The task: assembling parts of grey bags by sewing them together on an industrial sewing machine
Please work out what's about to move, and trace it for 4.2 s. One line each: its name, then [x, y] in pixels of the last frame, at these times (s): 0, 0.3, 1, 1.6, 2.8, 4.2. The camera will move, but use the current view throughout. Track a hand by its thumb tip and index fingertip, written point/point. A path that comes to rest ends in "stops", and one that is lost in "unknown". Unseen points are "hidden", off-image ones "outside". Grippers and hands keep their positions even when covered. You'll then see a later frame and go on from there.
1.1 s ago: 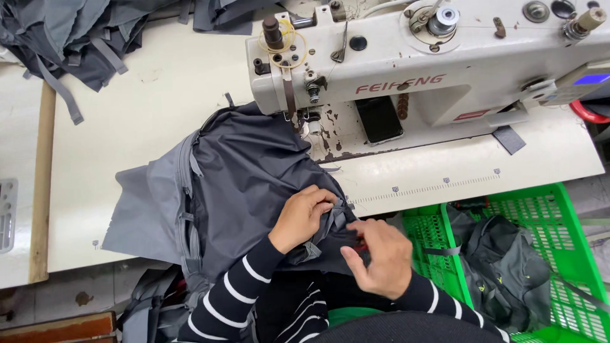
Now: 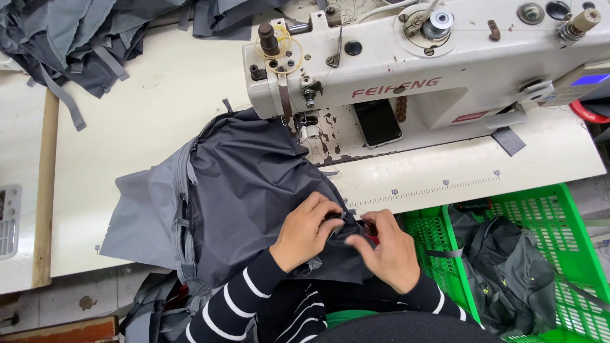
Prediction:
grey fabric bag with zipper and straps: [238, 200] [239, 205] [248, 204] [247, 202] [249, 206] [253, 212]
red thread snips: [370, 230] [354, 247] hidden hidden hidden [365, 217]
left hand: [338, 222]/[338, 212] [331, 237]/[327, 227] [335, 206]/[337, 205] [334, 211]/[338, 209] [325, 201]/[317, 208] [313, 206]/[303, 207]
right hand: [355, 234]/[365, 219] [353, 241]/[345, 241] [347, 219]/[357, 213] [348, 211]/[358, 216] [342, 209]/[352, 207] [348, 213]/[359, 194]

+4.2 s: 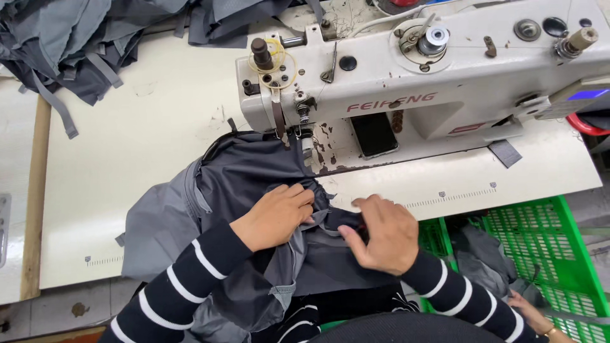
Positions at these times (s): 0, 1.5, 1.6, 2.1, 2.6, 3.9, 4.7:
red thread snips: [360, 230] [365, 222] [366, 223] hidden hidden [344, 221] [346, 231]
left hand: [308, 217]/[298, 218] [306, 231]/[299, 232] [307, 224]/[297, 227] [315, 222]/[293, 224] [317, 224]/[304, 230] [314, 228]/[308, 225] [318, 219]/[310, 221]
right hand: [344, 225]/[355, 206] [367, 224]/[358, 222] [361, 223]/[359, 217] [324, 224]/[340, 228] [329, 222]/[340, 223] [334, 226]/[341, 215] [334, 232]/[341, 210]

